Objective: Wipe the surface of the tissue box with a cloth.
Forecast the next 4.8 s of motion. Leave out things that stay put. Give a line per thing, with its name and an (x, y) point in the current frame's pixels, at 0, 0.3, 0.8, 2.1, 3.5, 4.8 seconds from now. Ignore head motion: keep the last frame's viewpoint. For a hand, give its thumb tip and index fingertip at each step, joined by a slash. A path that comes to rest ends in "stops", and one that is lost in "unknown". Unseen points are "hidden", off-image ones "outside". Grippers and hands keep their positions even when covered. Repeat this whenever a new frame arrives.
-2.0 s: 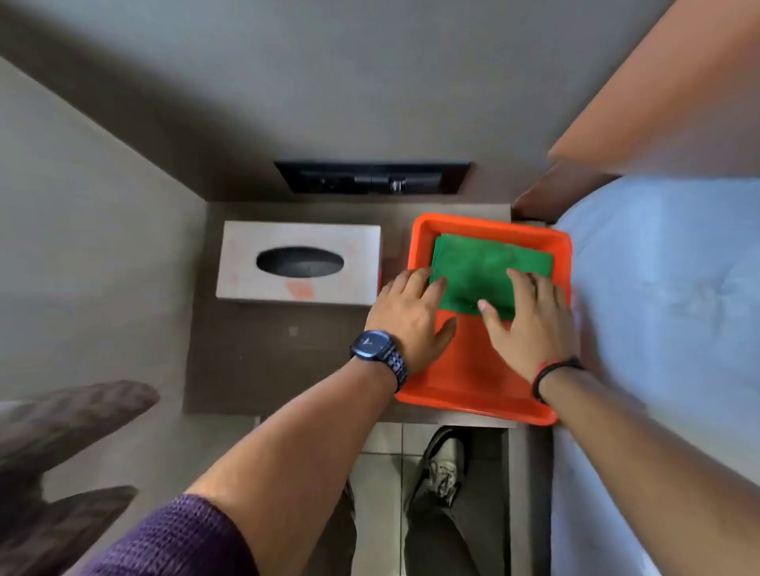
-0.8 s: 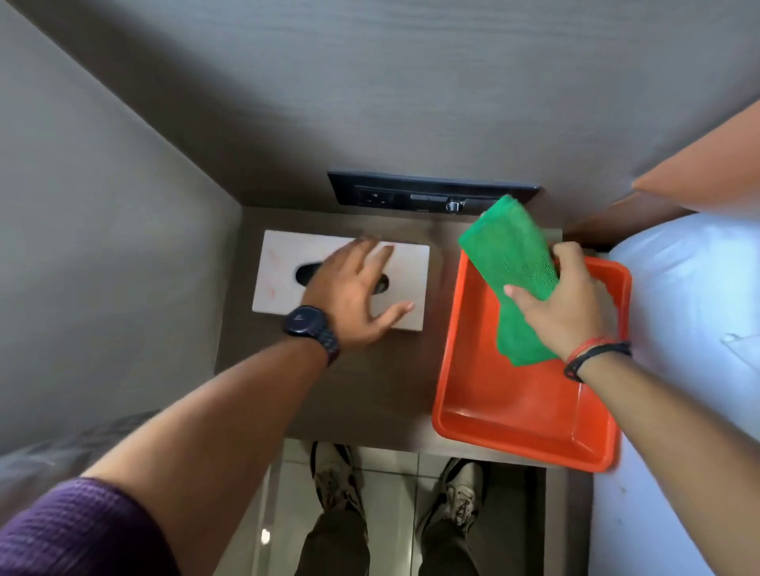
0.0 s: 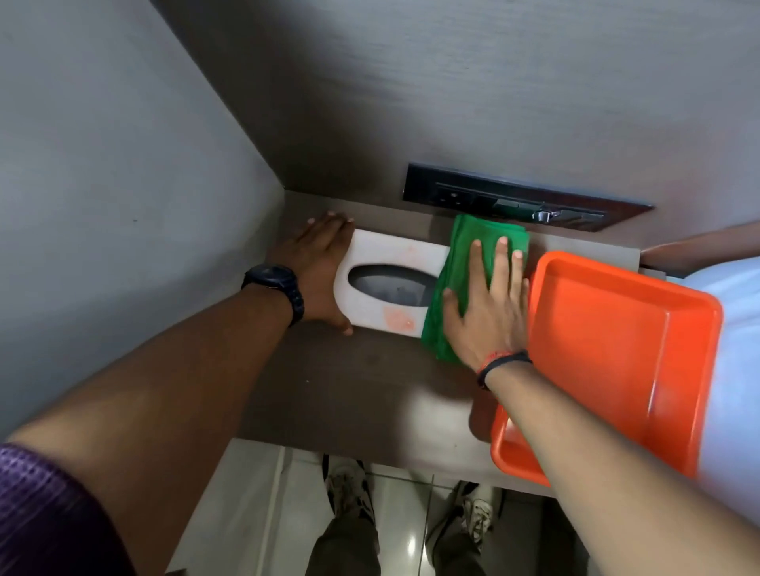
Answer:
green cloth: (475, 283) (471, 280) (440, 287) (411, 285) (341, 272) (325, 287)
left hand: (354, 332)/(350, 218) (354, 333)/(352, 221) (353, 333)/(352, 221) (354, 325)/(348, 218) (364, 272)/(360, 215) (338, 258)/(337, 222)
right hand: (450, 293)/(482, 244) (442, 279)/(478, 243) (427, 299)/(437, 258) (383, 279)/(410, 239) (459, 274)/(472, 241) (369, 297)/(391, 292)

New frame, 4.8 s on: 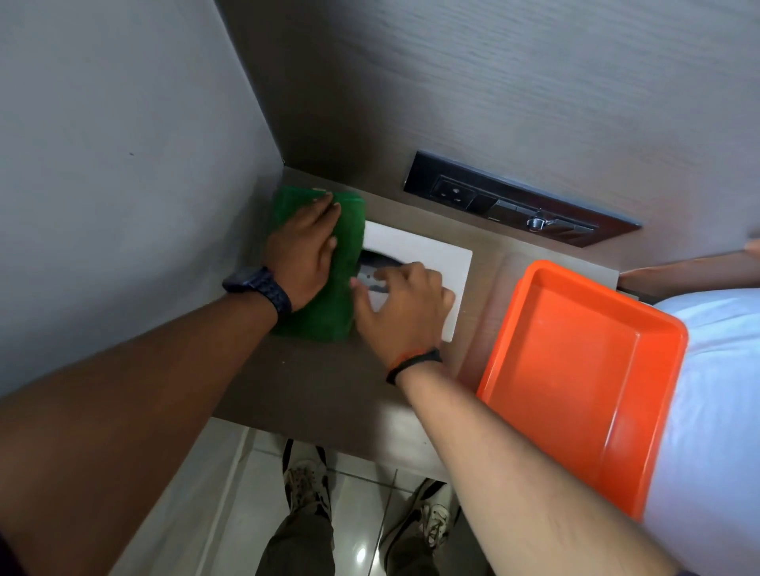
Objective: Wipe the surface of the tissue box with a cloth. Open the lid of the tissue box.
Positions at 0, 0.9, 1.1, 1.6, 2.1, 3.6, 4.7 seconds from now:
green cloth: (316, 264) (493, 315) (566, 354) (575, 348) (584, 344) stops
white tissue box lid: (380, 271) (380, 271) (380, 271) (380, 271) (380, 271) (393, 270) (395, 273)
left hand: (332, 238)/(335, 202) (493, 301)/(485, 265) (572, 337)/(569, 303) (574, 317)/(578, 309) (535, 306)/(543, 285) (351, 251)/(319, 219) (347, 253)/(320, 224)
right hand: (359, 280)/(381, 280) (541, 321)/(544, 306) (611, 354)/(615, 339) (604, 342)/(615, 321) (580, 334)/(594, 310) (439, 282)/(460, 281) (448, 281)/(483, 279)

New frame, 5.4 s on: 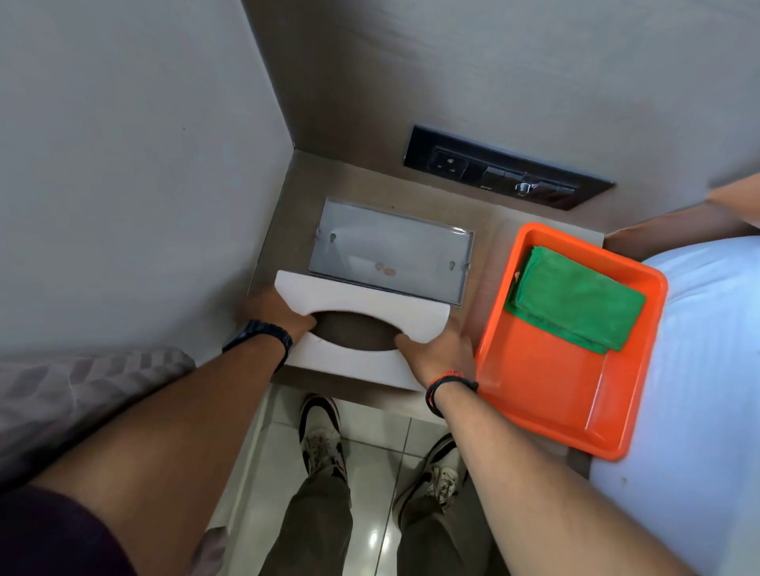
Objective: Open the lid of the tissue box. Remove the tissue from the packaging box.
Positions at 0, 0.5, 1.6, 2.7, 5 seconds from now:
white tissue box lid: (355, 330) (362, 330) (370, 334) stops
left hand: (313, 320)/(292, 299) (361, 308)/(321, 232) outside unknown
right hand: (399, 334)/(439, 320) (422, 299)/(474, 277) outside unknown

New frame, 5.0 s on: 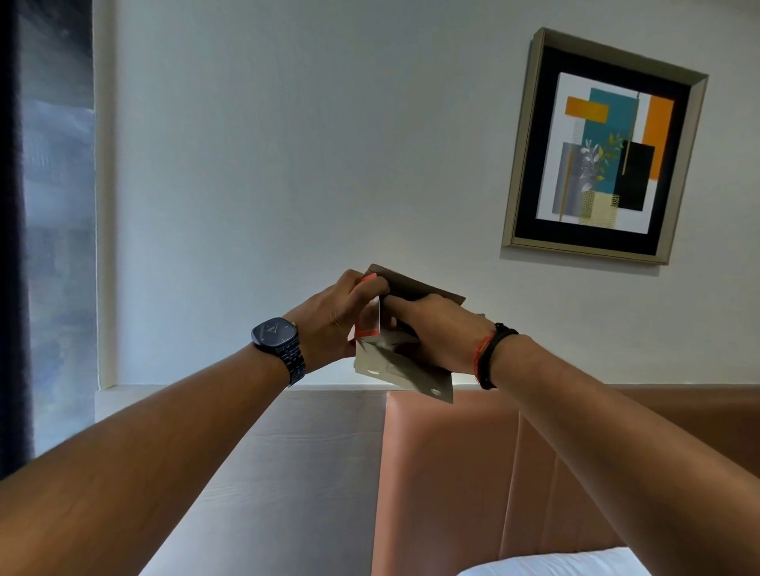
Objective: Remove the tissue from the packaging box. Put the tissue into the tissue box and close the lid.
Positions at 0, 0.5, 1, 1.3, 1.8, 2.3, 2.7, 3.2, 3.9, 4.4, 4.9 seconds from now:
orange tissue packaging box: (406, 335) (408, 322) (403, 309) (403, 313) (380, 303) (487, 405) outside outside outside hidden hidden
stack of white tissues: hidden hidden (403, 303) (419, 263) (496, 191) (514, 345) outside outside outside outside outside
left hand: (376, 346)/(387, 285) (364, 349)/(389, 279) (377, 340)/(388, 242) (381, 337)/(383, 233) (383, 307)/(303, 233) (480, 407)/(401, 408) outside outside outside outside outside
right hand: (385, 354)/(388, 338) (402, 324)/(395, 320) (408, 313)/(396, 297) (438, 274)/(430, 257) (545, 180)/(550, 155) (563, 378)/(568, 358) outside outside outside outside outside

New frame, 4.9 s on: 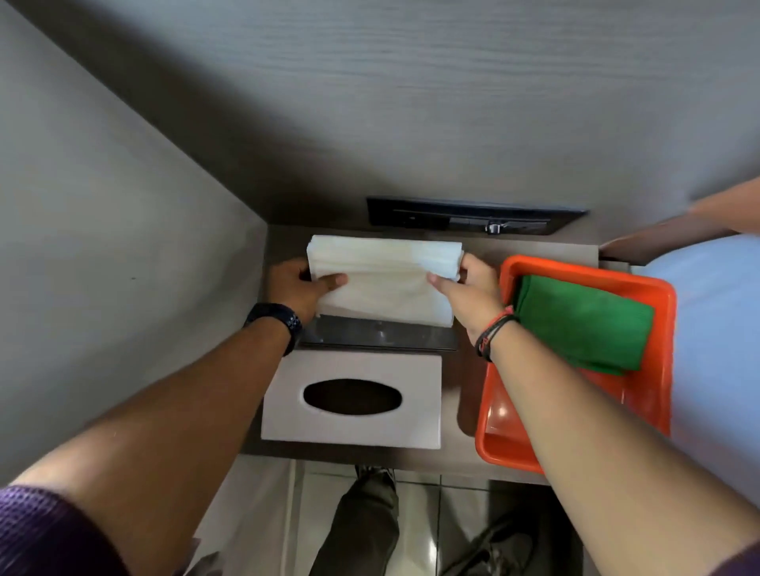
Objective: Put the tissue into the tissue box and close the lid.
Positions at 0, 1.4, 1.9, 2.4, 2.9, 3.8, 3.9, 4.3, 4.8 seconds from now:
white tissue box lid: (353, 397) (353, 397) (353, 397) (348, 398) (359, 357) (369, 305) (370, 305) (376, 301) (373, 298)
stack of white tissues: (385, 280) (378, 310) (372, 311) (372, 304) stops
left hand: (345, 279)/(332, 268) (351, 326)/(358, 274) (346, 330)/(331, 266) (328, 401)/(275, 376) (315, 348)/(274, 328) (327, 299)/(293, 282) (327, 301)/(293, 282) (334, 295)/(300, 278) (334, 290)/(300, 275)
right hand: (426, 279)/(431, 260) (394, 316)/(389, 281) (406, 310)/(421, 280) (393, 404)/(424, 384) (413, 356)/(458, 334) (416, 304)/(454, 287) (417, 304)/(454, 288) (422, 301)/(460, 286) (422, 294)/(456, 279)

